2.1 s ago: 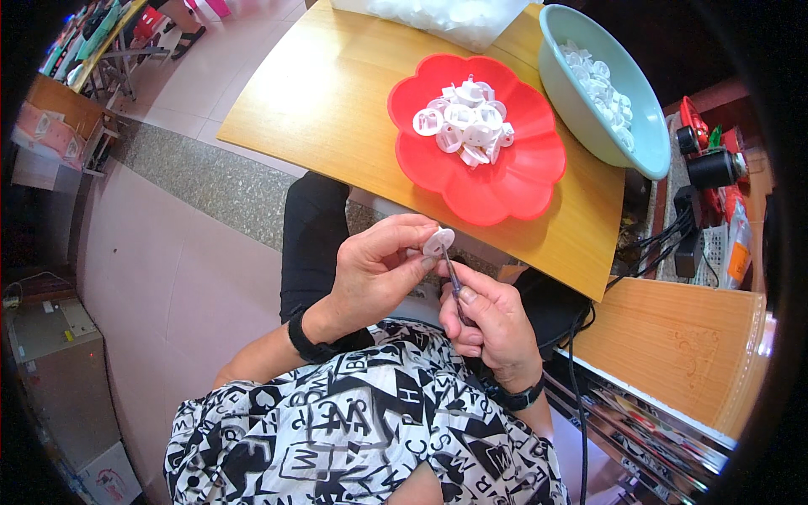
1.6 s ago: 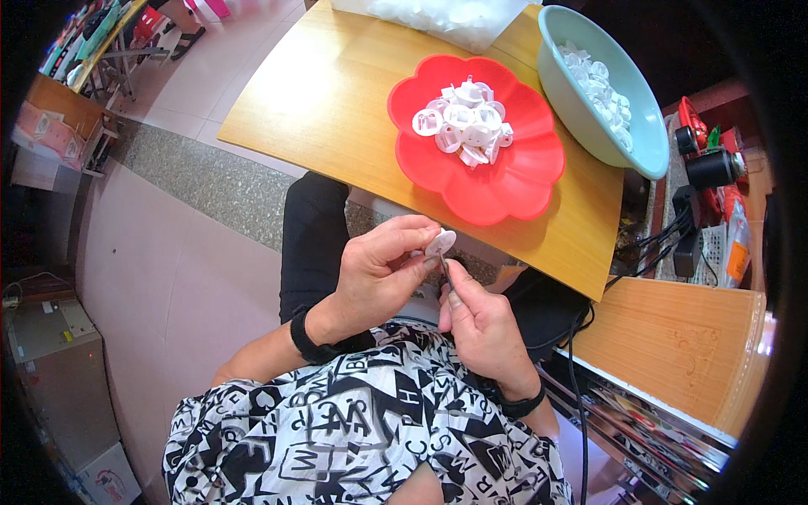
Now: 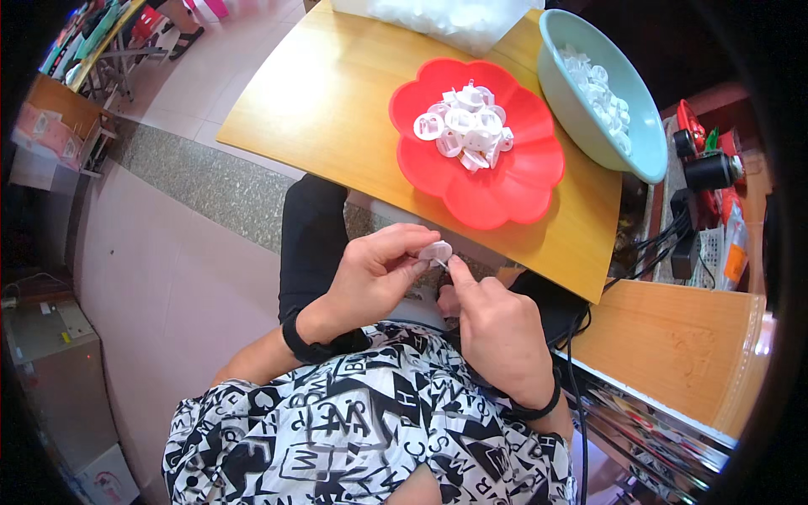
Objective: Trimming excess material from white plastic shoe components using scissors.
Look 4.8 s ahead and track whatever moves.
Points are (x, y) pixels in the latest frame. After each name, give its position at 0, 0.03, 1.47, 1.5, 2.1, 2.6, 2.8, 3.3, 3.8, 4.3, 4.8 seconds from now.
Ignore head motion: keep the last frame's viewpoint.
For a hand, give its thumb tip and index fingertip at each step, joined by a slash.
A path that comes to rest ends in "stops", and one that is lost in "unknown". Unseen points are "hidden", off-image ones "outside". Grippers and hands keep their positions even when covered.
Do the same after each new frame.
purple-handled trimming tool: (447, 268) (448, 267) (474, 258) (474, 258) (451, 258) (451, 257) (491, 263) (649, 159) (550, 230) (511, 229) (514, 234)
round white plastic component: (436, 252) (434, 251) (444, 250) (444, 250) (440, 238) (435, 237) (440, 238) (629, 110) hidden hidden hidden
round white plastic component: (429, 126) (429, 126) (429, 126) (429, 126) (429, 126) (429, 126) (429, 126) (429, 126) (449, 182) (471, 257) (478, 240)
left hand: (425, 264)/(437, 238) (424, 263)/(436, 236) (429, 270)/(444, 235) (429, 271)/(445, 235) (428, 255)/(446, 231) (420, 252)/(437, 224) (427, 250)/(438, 210) (412, 184)/(415, 149) (417, 139)/(425, 121) (446, 264)/(500, 232) (461, 272)/(473, 218)
right hand: (469, 311)/(462, 266) (470, 311)/(462, 267) (456, 271)/(458, 250) (457, 270)/(458, 249) (461, 297)/(461, 253) (464, 291)/(466, 254) (465, 273)/(476, 248) (640, 161)/(634, 140) (542, 240)/(535, 216) (494, 242)/(485, 232) (487, 247)/(492, 224)

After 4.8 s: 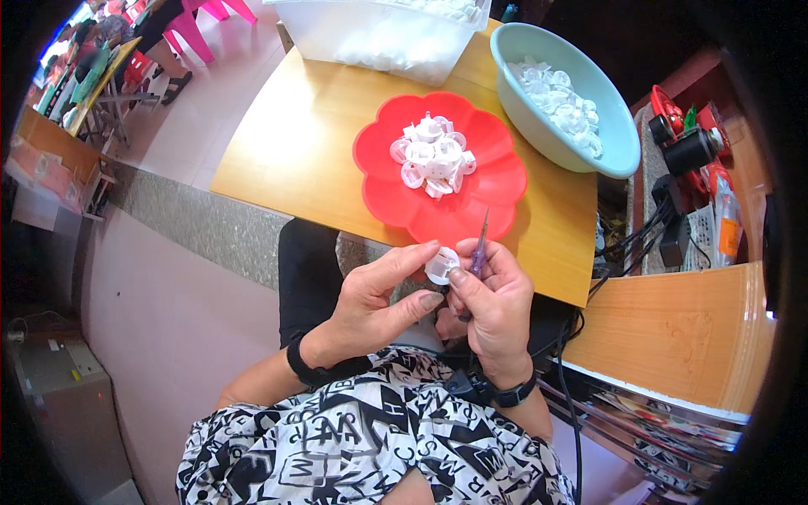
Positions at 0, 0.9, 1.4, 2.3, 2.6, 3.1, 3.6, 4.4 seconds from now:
purple-handled trimming tool: (480, 255) (432, 297) (432, 293) (429, 283) (427, 282) (428, 272) (426, 283) (428, 285)
round white plastic component: (442, 265) (409, 270) (408, 268) (407, 267) (408, 270) (404, 264) (408, 272) (408, 272)
left hand: (432, 296)/(437, 245) (398, 280)/(409, 249) (397, 279)/(406, 251) (397, 276)/(409, 252) (395, 280)/(408, 254) (396, 272)/(405, 247) (398, 279)/(409, 255) (398, 277)/(410, 255)
right hand: (454, 271)/(458, 248) (438, 320)/(433, 267) (440, 307)/(427, 266) (448, 318)/(434, 276) (445, 319)/(432, 275) (447, 316)/(436, 269) (447, 323)/(434, 276) (451, 329)/(438, 278)

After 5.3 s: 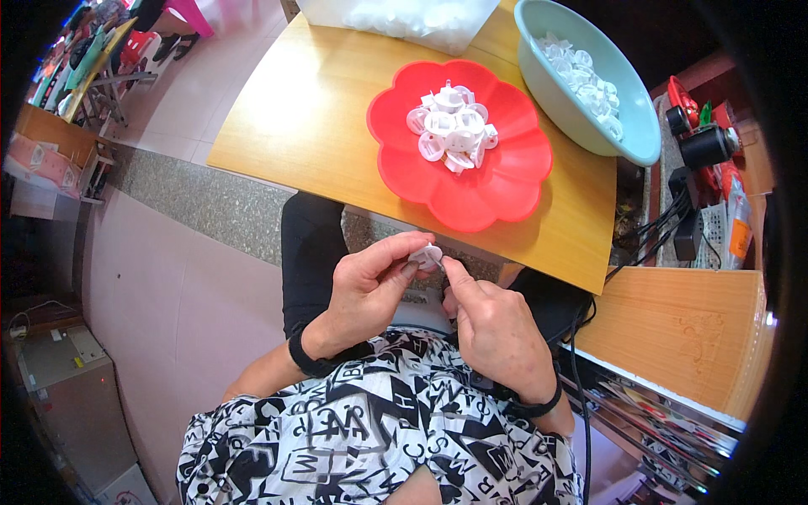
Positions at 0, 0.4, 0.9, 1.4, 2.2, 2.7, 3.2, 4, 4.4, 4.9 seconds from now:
right hand: (466, 307)/(453, 262) (455, 296)/(440, 256) (452, 292)/(437, 259) (446, 301)/(438, 258) (471, 315)/(461, 265) (467, 311)/(454, 267) (458, 308)/(446, 258) (453, 306)/(448, 258) (450, 300)/(441, 262) (458, 310)/(452, 270)

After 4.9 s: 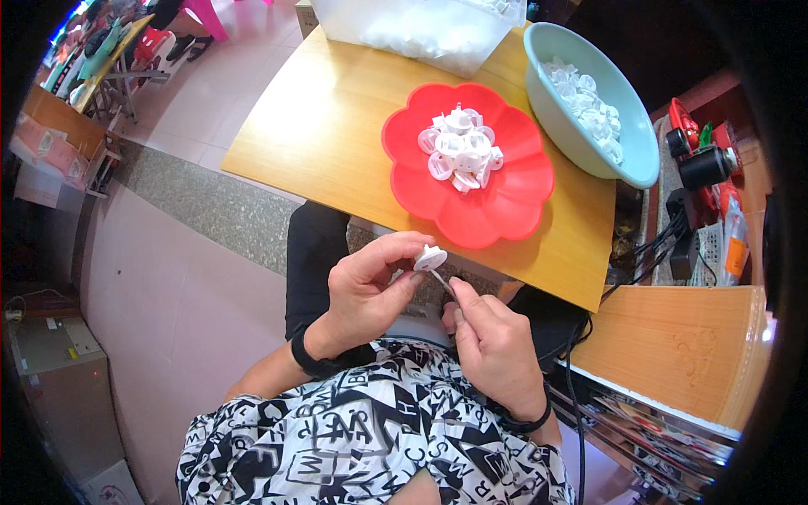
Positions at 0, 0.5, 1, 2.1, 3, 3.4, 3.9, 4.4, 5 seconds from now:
purple-handled trimming tool: (449, 290) (460, 277) (551, 193) (545, 228) (549, 229) (562, 240) (611, 465) (619, 460) (552, 303)
round white plastic component: (431, 259) (429, 260) (521, 188) hidden hidden hidden hidden hidden hidden
left hand: (418, 276)/(424, 246) (420, 276)/(429, 249) (436, 265)/(449, 221) (470, 260)/(482, 240) unknown
right hand: (460, 322)/(456, 284) (462, 308)/(466, 270) (535, 197)/(526, 180) (534, 232)/(531, 216) (535, 228)/(534, 216) (555, 244)/(551, 234) unknown

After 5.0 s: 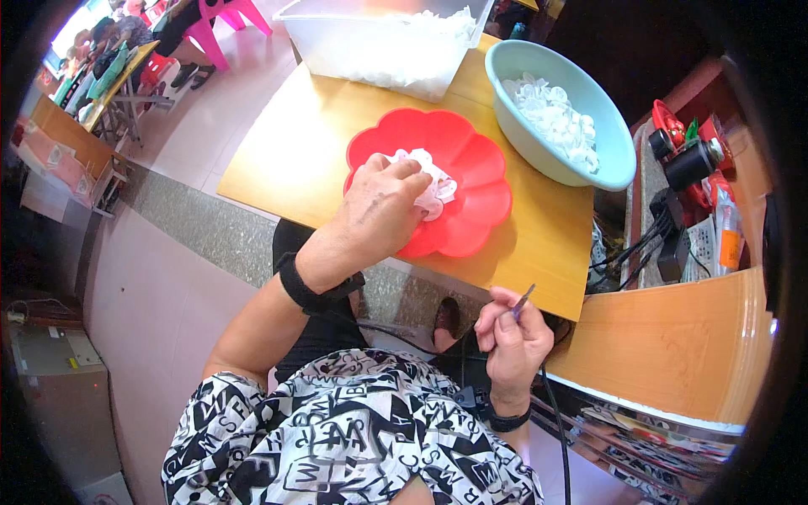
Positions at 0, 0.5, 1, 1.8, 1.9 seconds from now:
purple-handled trimming tool: (518, 309) (445, 280) (446, 294) (457, 310) (455, 309)
round white plastic component: hidden (386, 208) (411, 269) (417, 305) (420, 302)
left hand: (411, 204)/(426, 178) (400, 220)/(400, 180) (408, 279)/(413, 260) (403, 314)/(415, 290) (404, 310)/(416, 287)
right hand: (504, 313)/(497, 289) (430, 283)/(429, 266) (420, 294)/(426, 279) (431, 314)/(434, 300) (432, 314)/(437, 294)

